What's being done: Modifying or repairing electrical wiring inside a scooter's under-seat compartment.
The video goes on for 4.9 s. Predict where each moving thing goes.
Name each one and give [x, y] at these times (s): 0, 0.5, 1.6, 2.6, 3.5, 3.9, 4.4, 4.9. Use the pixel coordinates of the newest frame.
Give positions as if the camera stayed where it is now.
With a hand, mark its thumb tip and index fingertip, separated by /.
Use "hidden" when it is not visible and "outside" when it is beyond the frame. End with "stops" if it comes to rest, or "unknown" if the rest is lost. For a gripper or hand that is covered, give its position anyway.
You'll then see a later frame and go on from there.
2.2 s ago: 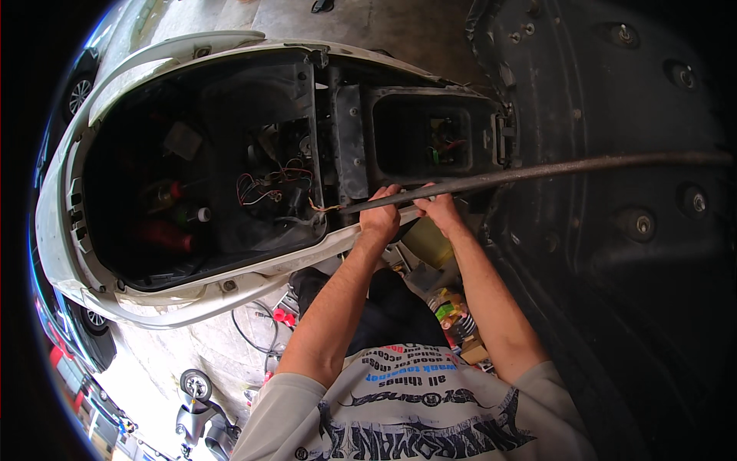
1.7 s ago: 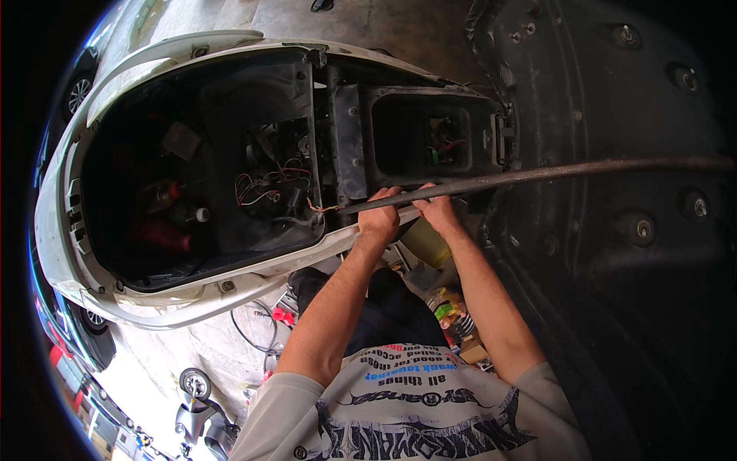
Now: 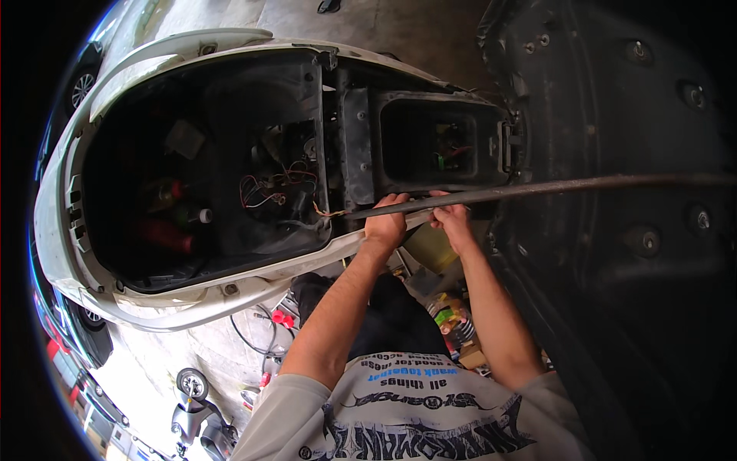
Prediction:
left hand: [403, 208]/[407, 197] [406, 210]/[408, 197] [419, 209]/[418, 202] [422, 209]/[419, 204] [401, 207]/[402, 200] stops
right hand: [435, 211]/[432, 197] [437, 205]/[434, 203] [438, 210]/[434, 204] [431, 210]/[427, 200] [422, 204]/[421, 202] [428, 201]/[423, 200] stops

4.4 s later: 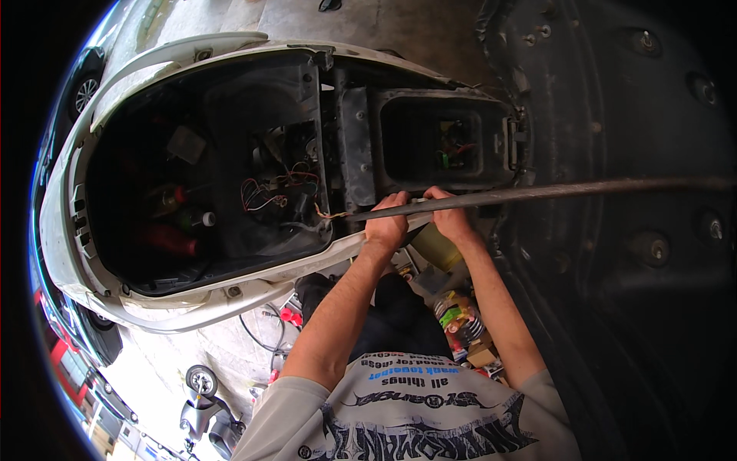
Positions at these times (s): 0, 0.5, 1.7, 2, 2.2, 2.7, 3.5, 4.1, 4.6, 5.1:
left hand: [402, 208]/[405, 200] [403, 209]/[407, 200] [403, 209]/[406, 202] [407, 209]/[406, 205] [406, 209]/[407, 202] [401, 226]/[405, 208] [393, 229]/[400, 206] [392, 222]/[397, 203] [396, 222]/[403, 208] [393, 227]/[402, 217]
right hand: [435, 202]/[430, 196] [436, 204]/[430, 198] [426, 203]/[425, 198] [424, 202]/[423, 198] [424, 202]/[422, 198] [447, 225]/[444, 213] [429, 221]/[427, 202] [428, 213]/[425, 199] stops

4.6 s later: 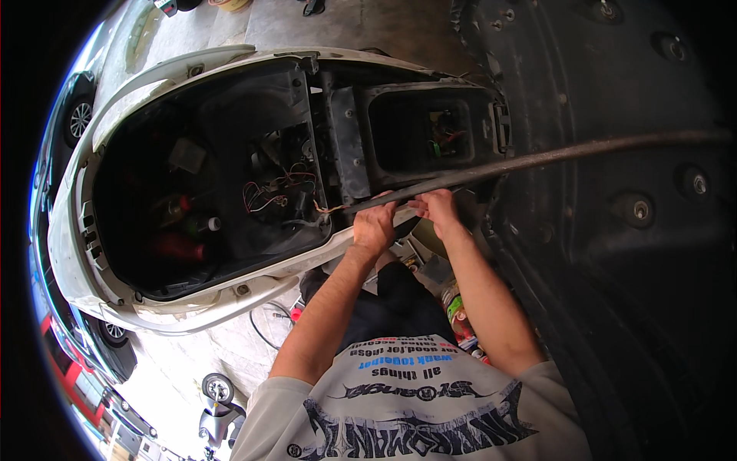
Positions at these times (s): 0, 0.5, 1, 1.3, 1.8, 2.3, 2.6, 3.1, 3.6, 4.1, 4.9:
left hand: [392, 212]/[398, 198] [390, 217]/[398, 207] [391, 215]/[399, 207] [392, 216]/[400, 204] [398, 197]/[395, 191] [395, 196]/[395, 187] [393, 198]/[394, 190] [402, 201]/[400, 188] [414, 199]/[410, 188] [415, 194]/[412, 184] [413, 192]/[411, 183]

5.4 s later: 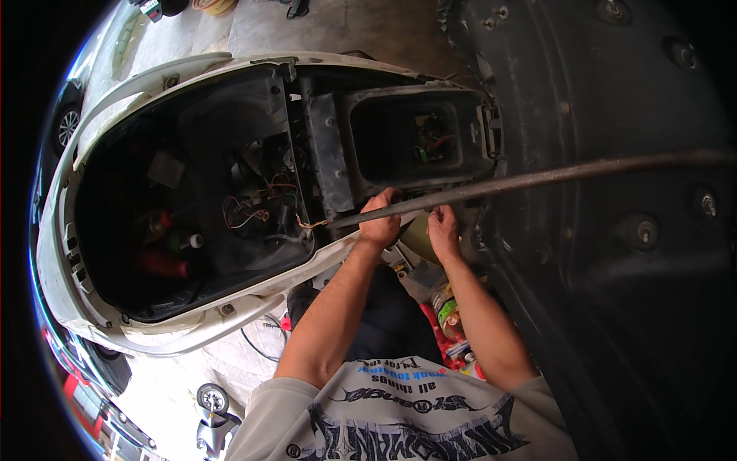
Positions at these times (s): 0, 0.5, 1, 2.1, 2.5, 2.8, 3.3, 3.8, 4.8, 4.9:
left hand: [399, 203]/[397, 193] [394, 208]/[396, 200] [390, 209]/[393, 202] [392, 207]/[393, 199] [393, 207]/[393, 199] [394, 207]/[394, 199] [397, 214]/[403, 201] [399, 214]/[399, 201] [381, 213]/[387, 201] [380, 214]/[386, 202]
right hand: [431, 212]/[433, 214] [438, 282]/[439, 278] [418, 206]/[412, 199] [408, 206]/[406, 204] [410, 195]/[411, 197] [406, 195]/[409, 197] [411, 196]/[414, 200] [410, 198]/[412, 202] [415, 207]/[413, 205] [416, 207]/[414, 205]

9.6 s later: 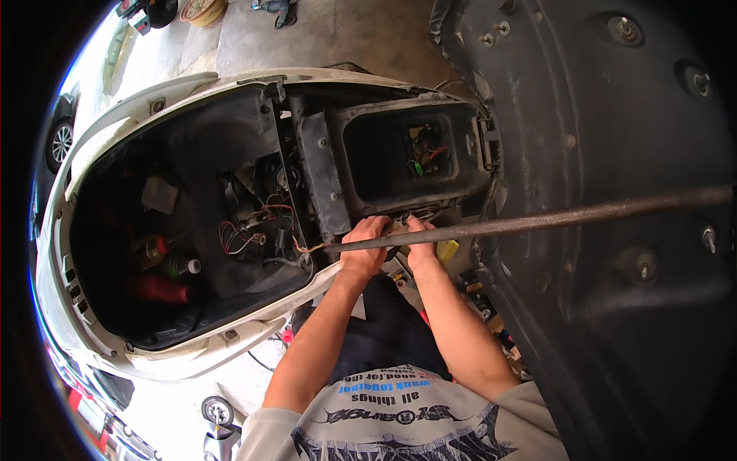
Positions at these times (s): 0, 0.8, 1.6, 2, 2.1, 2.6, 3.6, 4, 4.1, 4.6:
left hand: [384, 232]/[387, 221] [389, 230]/[396, 214] [395, 226]/[403, 215] [401, 227]/[401, 216] [403, 228]/[401, 219] [402, 224]/[401, 220] [386, 227]/[389, 217] [387, 223]/[387, 213] stops

